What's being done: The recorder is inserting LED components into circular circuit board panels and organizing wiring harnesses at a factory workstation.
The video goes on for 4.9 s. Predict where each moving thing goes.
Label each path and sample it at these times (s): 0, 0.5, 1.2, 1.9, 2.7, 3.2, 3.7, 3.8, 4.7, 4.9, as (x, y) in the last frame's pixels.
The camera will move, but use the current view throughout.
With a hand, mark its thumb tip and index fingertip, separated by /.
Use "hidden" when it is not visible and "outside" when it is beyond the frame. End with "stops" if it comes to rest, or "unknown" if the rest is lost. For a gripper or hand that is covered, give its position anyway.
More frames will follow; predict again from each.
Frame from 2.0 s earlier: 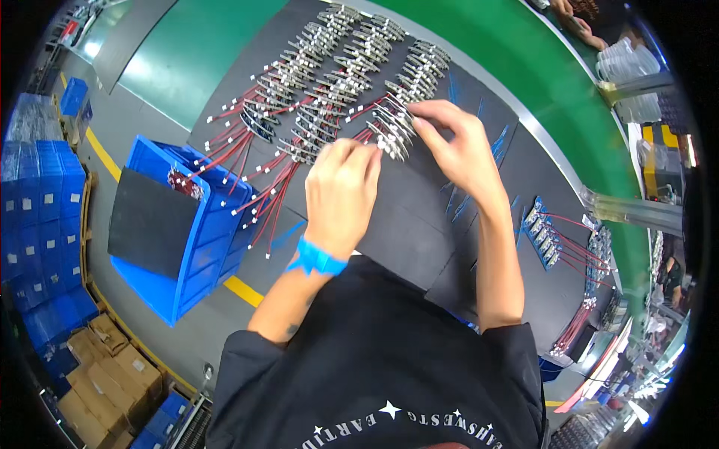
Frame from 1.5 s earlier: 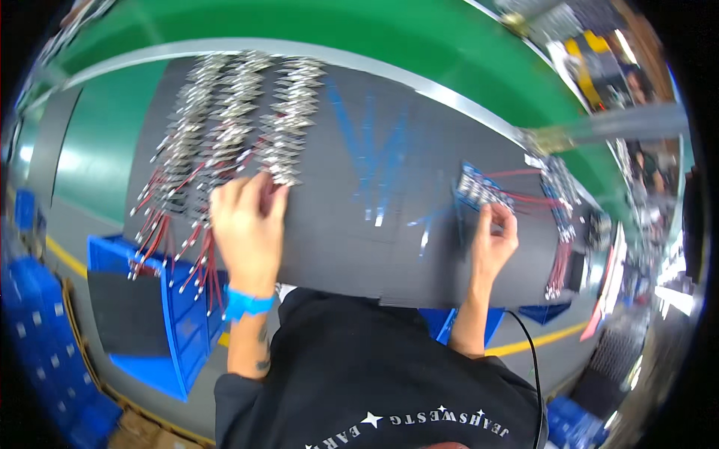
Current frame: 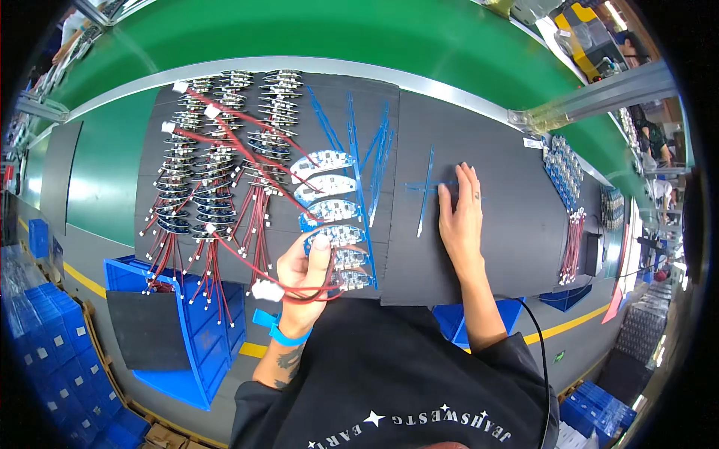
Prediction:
strip of circuit boards with red wires: (334, 222) (338, 223) (381, 237) (373, 243) (364, 233) (354, 227) (362, 240) (364, 219) (348, 222) (348, 220)
blue panel edge strip: (365, 219) (365, 222) (407, 241) (394, 245) (388, 243) (431, 215) (432, 213) (436, 213) (439, 254) (407, 281)
small oval circuit board with red wire: (321, 164) (325, 168) (388, 185) (382, 188) (375, 174) (442, 156) (449, 163) (453, 164) (436, 179) (381, 247)
small oval circuit board with red wire: (326, 186) (337, 191) (377, 209) (365, 217) (380, 198) (422, 176) stops
bunch of blue scrap strips: (374, 152) (387, 141) (476, 200) stops
left hand: (321, 239)/(337, 231) (323, 244)/(337, 234) (359, 235)/(375, 237) (356, 214)/(377, 226) (340, 200)/(363, 227) (343, 201)/(337, 217) (368, 223)/(348, 234) (365, 196)/(346, 214) (365, 254)/(358, 218) (371, 233)/(373, 255)
right hand: (438, 191)/(459, 167) (373, 152)/(398, 120) (392, 274)/(405, 276) (372, 295)/(382, 299) (389, 218)/(382, 245) (447, 186)/(427, 212) (442, 186)/(425, 210) (452, 186)/(431, 209) (452, 221)/(430, 252) (392, 268)/(393, 282)

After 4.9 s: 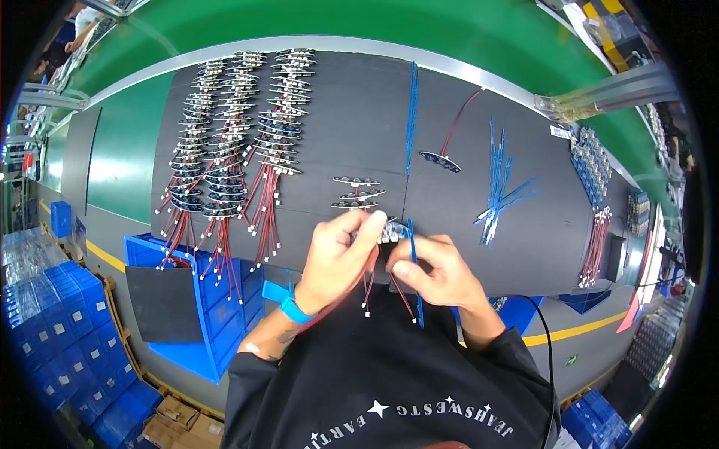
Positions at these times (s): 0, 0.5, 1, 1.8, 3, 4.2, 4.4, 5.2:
strip of circuit boards with red wires: (358, 195) (358, 195) (358, 195) (358, 195) (337, 206) (324, 249) (290, 235) (267, 199)
blue panel edge strip: (416, 269) (476, 240) hidden hidden hidden hidden hidden hidden
small oval circuit board with red wire: (391, 231) (362, 261) (373, 249) (369, 225) hidden hidden hidden hidden
small oval circuit board with red wire: (440, 162) (440, 162) (470, 136) (353, 245) hidden hidden hidden hidden
left hand: (380, 217)/(382, 239) (346, 237)/(364, 254) (371, 257)/(374, 244) (360, 258)/(340, 241) (338, 245)/(322, 238) (324, 277)/(315, 272) (293, 263)/(284, 260) (410, 320)/(411, 316)
right hand: (400, 255)/(401, 269) (477, 196)/(473, 211) (494, 144)/(501, 120) (385, 248)/(396, 234) (366, 217)/(360, 181) (344, 240)/(336, 224) (311, 221)/(302, 207) (487, 165)/(514, 153)

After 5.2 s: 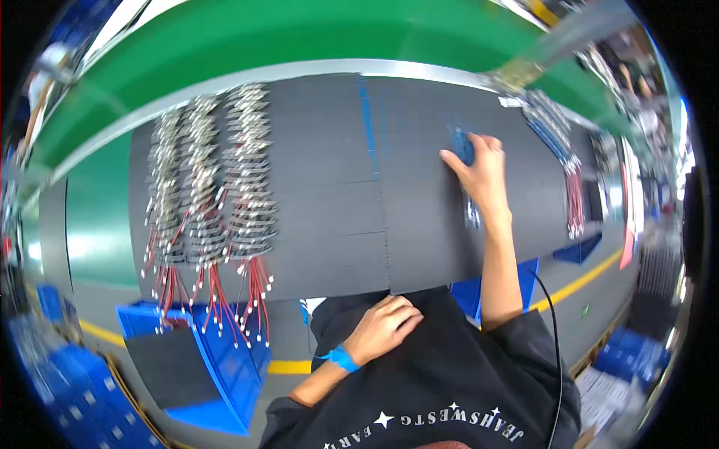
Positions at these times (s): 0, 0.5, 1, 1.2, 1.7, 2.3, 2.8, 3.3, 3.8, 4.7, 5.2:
bunch of blue scrap strips: (464, 168) (455, 173) (448, 308) (488, 336) hidden hidden hidden hidden hidden hidden hidden
blue panel of twelve circuit boards: hidden (547, 117) (547, 117) (547, 117) (547, 117) (556, 115) (519, 211) stops
small oval circuit board: hidden hidden hidden (521, 105) (521, 105) (521, 105) (521, 105) (523, 104) (560, 139) (568, 168) (556, 165)
red wire with white connectors: hidden hidden hidden hidden hidden hidden (568, 198) (567, 195) (577, 215) (571, 224) (562, 217)
left hand: (418, 320)/(417, 316) (362, 264)/(358, 255) (370, 255)/(365, 244) (355, 274)/(350, 263) (372, 276)/(366, 266) (419, 265)/(413, 254) (498, 285)/(491, 282) (512, 111)/(525, 104) (561, 146)/(554, 136) (557, 181)/(563, 167) (546, 179)/(553, 164)
right hand: (450, 154)/(473, 137) (463, 194)/(471, 182) (468, 323)/(459, 322) (492, 340)/(491, 339) (579, 160)/(584, 157) (569, 121)/(575, 121) (567, 171)/(571, 165) (567, 171)/(568, 167) (581, 171)/(584, 169) (567, 186)/(565, 186) (558, 184)/(560, 181)

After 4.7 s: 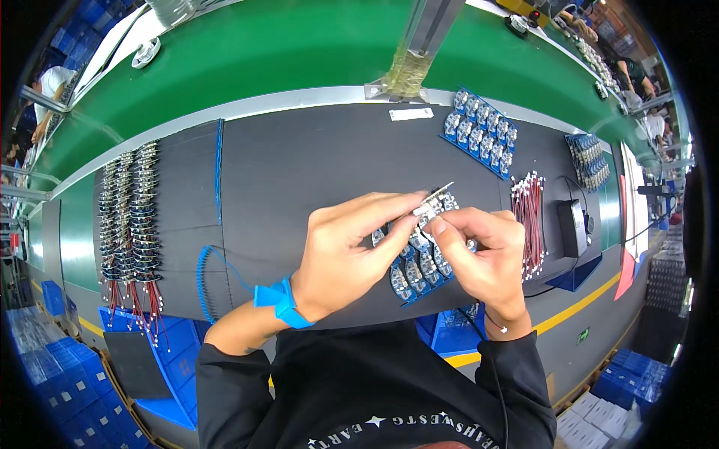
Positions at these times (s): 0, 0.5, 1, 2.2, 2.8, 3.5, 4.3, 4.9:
blue panel of twelve circuit boards: (421, 253) (421, 253) (421, 253) (421, 253) (421, 253) (421, 253) (408, 250) (325, 283)
small oval circuit board: (434, 198) (403, 195) (373, 197) (313, 260) (135, 306) (130, 284) hidden hidden
red wire with white connectors: (466, 281) (439, 272) (429, 304) (305, 309) (149, 330) (144, 324) hidden hidden
left hand: (409, 220)/(419, 196) (382, 219)/(390, 196) (351, 226)/(355, 201) (279, 293)/(278, 275) (131, 314)/(128, 308) (125, 293)/(112, 285) (375, 271)/(366, 229) (360, 351)/(366, 335)
right hand: (437, 226)/(435, 226) (415, 225)/(415, 220) (393, 234)/(394, 232) (333, 260)/(322, 248) (370, 223)/(363, 221) (386, 226)/(380, 222) (437, 238)/(448, 223) (368, 258)/(375, 232)

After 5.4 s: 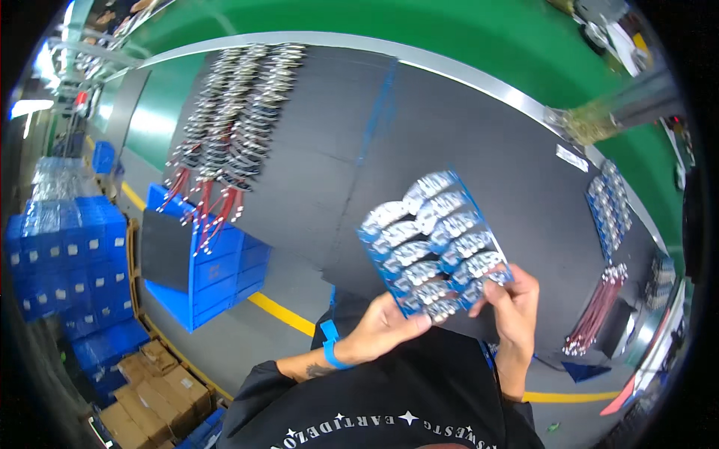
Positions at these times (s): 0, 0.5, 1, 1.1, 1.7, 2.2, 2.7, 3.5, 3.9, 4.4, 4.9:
blue panel of twelve circuit boards: (434, 247) (397, 205) (411, 247) (414, 253) (422, 256) (410, 248) (394, 190) (436, 224) (434, 218) (436, 216) (407, 204)
left hand: (427, 319)/(437, 284) (434, 258)/(422, 218) (434, 267)/(425, 248) (440, 269)/(435, 253) (442, 254)/(437, 243) (433, 249)/(428, 243) (423, 239)/(412, 205) (444, 256)/(448, 229) (437, 257)/(449, 232) (430, 262)/(438, 234) (437, 257)/(434, 220)
right hand: (486, 281)/(484, 273) (479, 246)/(468, 257) (481, 239)/(476, 241) (481, 237)/(473, 239) (483, 231)/(474, 231) (480, 231)/(473, 226) (473, 248)/(470, 248) (459, 248)/(457, 250) (459, 250)/(454, 248) (456, 250)/(451, 246) (461, 240)/(466, 232)

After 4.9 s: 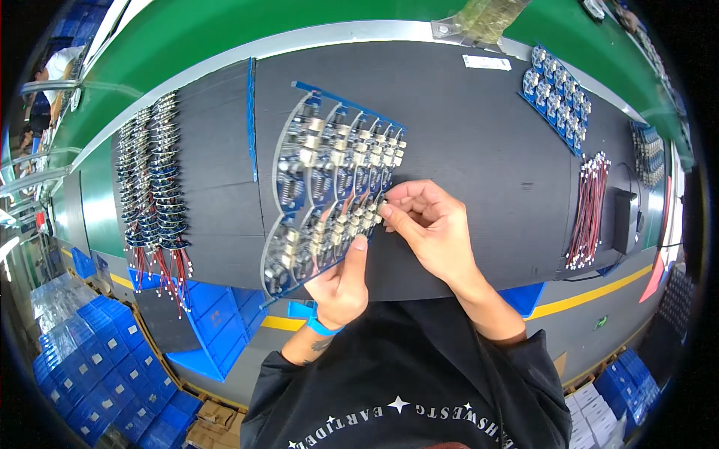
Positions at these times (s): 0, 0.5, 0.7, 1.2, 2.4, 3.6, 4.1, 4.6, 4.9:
blue panel of twelve circuit boards: (331, 189) (343, 192) (344, 192) (360, 204) (371, 210) (333, 213) (346, 243) stops
left hand: (362, 239)/(340, 203) (366, 243)/(346, 209) (366, 244)/(347, 209) (368, 240)/(352, 214) (366, 238)/(360, 213) (353, 262)/(330, 226) (356, 244)/(346, 236) (353, 243)/(344, 234) (356, 249)/(342, 228)
right hand: (384, 209)/(390, 197) (388, 213)/(392, 200) (388, 207)/(394, 193) (380, 216)/(385, 197) (380, 219)/(384, 189) (410, 176)/(415, 160) (399, 190)/(407, 171) (397, 194)/(407, 166) (395, 190)/(406, 160)

